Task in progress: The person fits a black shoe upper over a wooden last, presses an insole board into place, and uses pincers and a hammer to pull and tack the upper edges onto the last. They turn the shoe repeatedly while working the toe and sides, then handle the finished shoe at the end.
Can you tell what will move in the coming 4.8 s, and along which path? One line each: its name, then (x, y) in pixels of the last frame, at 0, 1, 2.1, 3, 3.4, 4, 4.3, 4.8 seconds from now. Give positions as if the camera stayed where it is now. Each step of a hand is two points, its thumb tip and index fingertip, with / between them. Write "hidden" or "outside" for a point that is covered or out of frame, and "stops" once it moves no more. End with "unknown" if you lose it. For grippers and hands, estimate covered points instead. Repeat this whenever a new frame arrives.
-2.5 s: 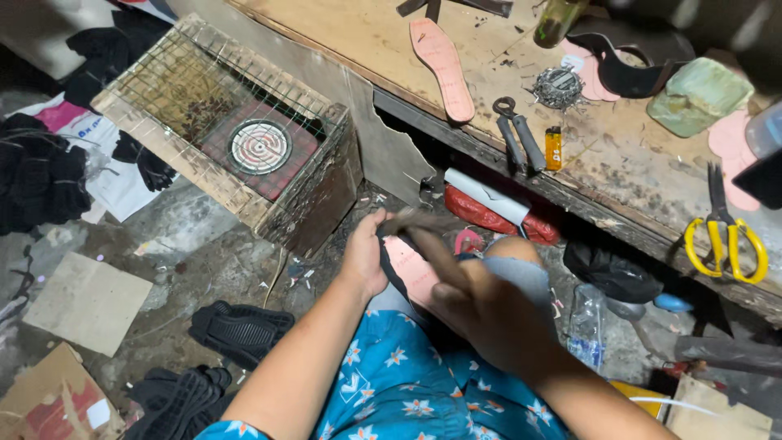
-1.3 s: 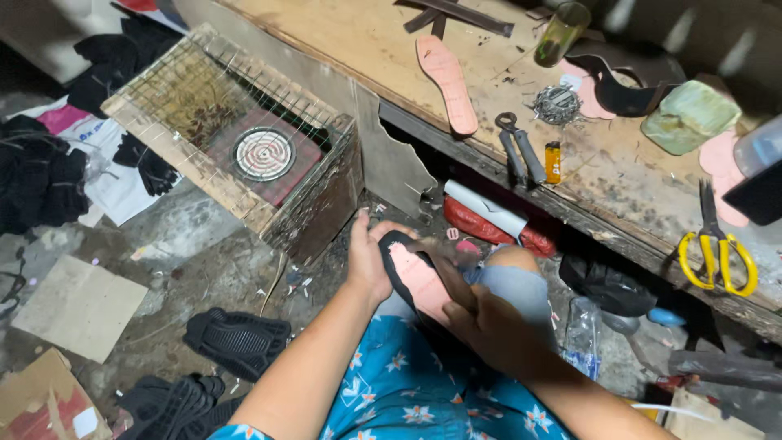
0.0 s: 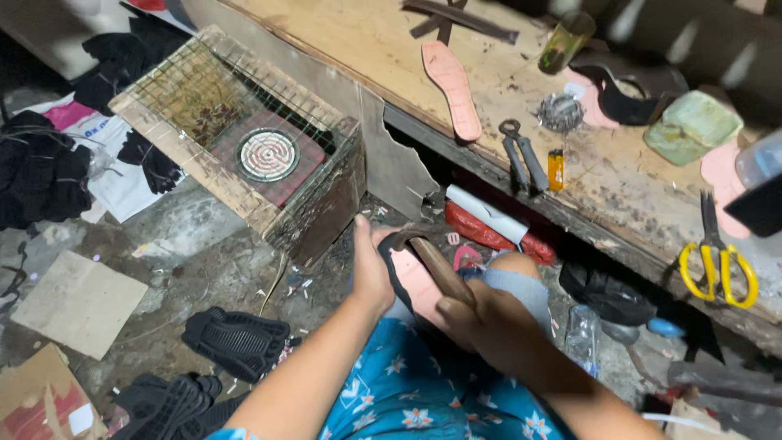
black shoe on wooden last: (415, 284) (386, 255) (450, 274) (415, 225) (420, 235) (436, 227) (415, 226) (450, 274)
wooden-handled hammer: (440, 266) (482, 238) (597, 278) (615, 193) (625, 210) stops
left hand: (366, 220)/(405, 227) (399, 260)/(396, 231) (490, 299)/(503, 263) (418, 209)/(415, 187) (420, 217)/(414, 201) (403, 226)/(425, 218) (394, 231)/(412, 217) (436, 266)/(456, 257)
right hand: (449, 304)/(463, 309) (478, 265)/(472, 228) (584, 304)/(593, 262) (610, 212)/(621, 185) (450, 254)/(452, 251) (462, 282)/(462, 261) (468, 278)/(463, 245) (486, 193)/(467, 212)

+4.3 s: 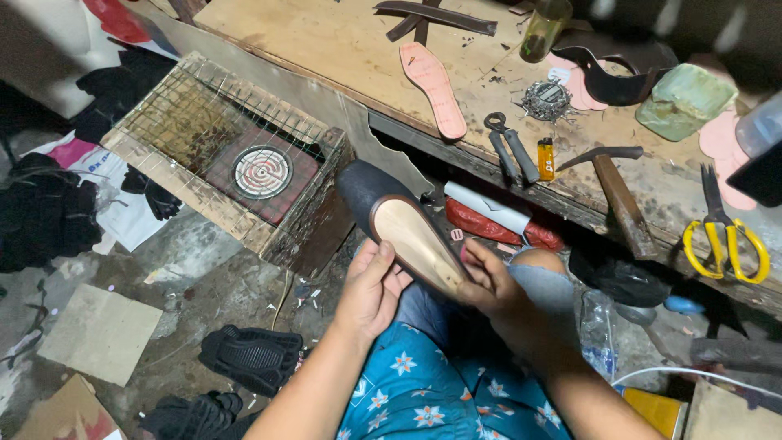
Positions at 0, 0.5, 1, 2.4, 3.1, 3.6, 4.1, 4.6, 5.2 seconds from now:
black shoe on wooden last: (406, 232) (446, 278) (405, 239) (430, 315) (438, 325) (440, 308) (432, 319) (447, 320) (438, 323)
left hand: (384, 241)/(402, 224) (430, 272)/(451, 259) (381, 236)/(396, 226) (416, 323)/(435, 285) (456, 338)/(454, 283) (440, 279)/(427, 253) (399, 250)/(412, 238) (461, 302)/(439, 236) (452, 302)/(449, 245)
right hand: (464, 280)/(458, 246) (475, 191)/(459, 212) (441, 256)/(422, 253) (455, 262)/(431, 250) (474, 285)/(466, 289) (477, 257)/(450, 246) (439, 280)/(434, 252) (456, 261)/(452, 259) (468, 290)/(464, 279)

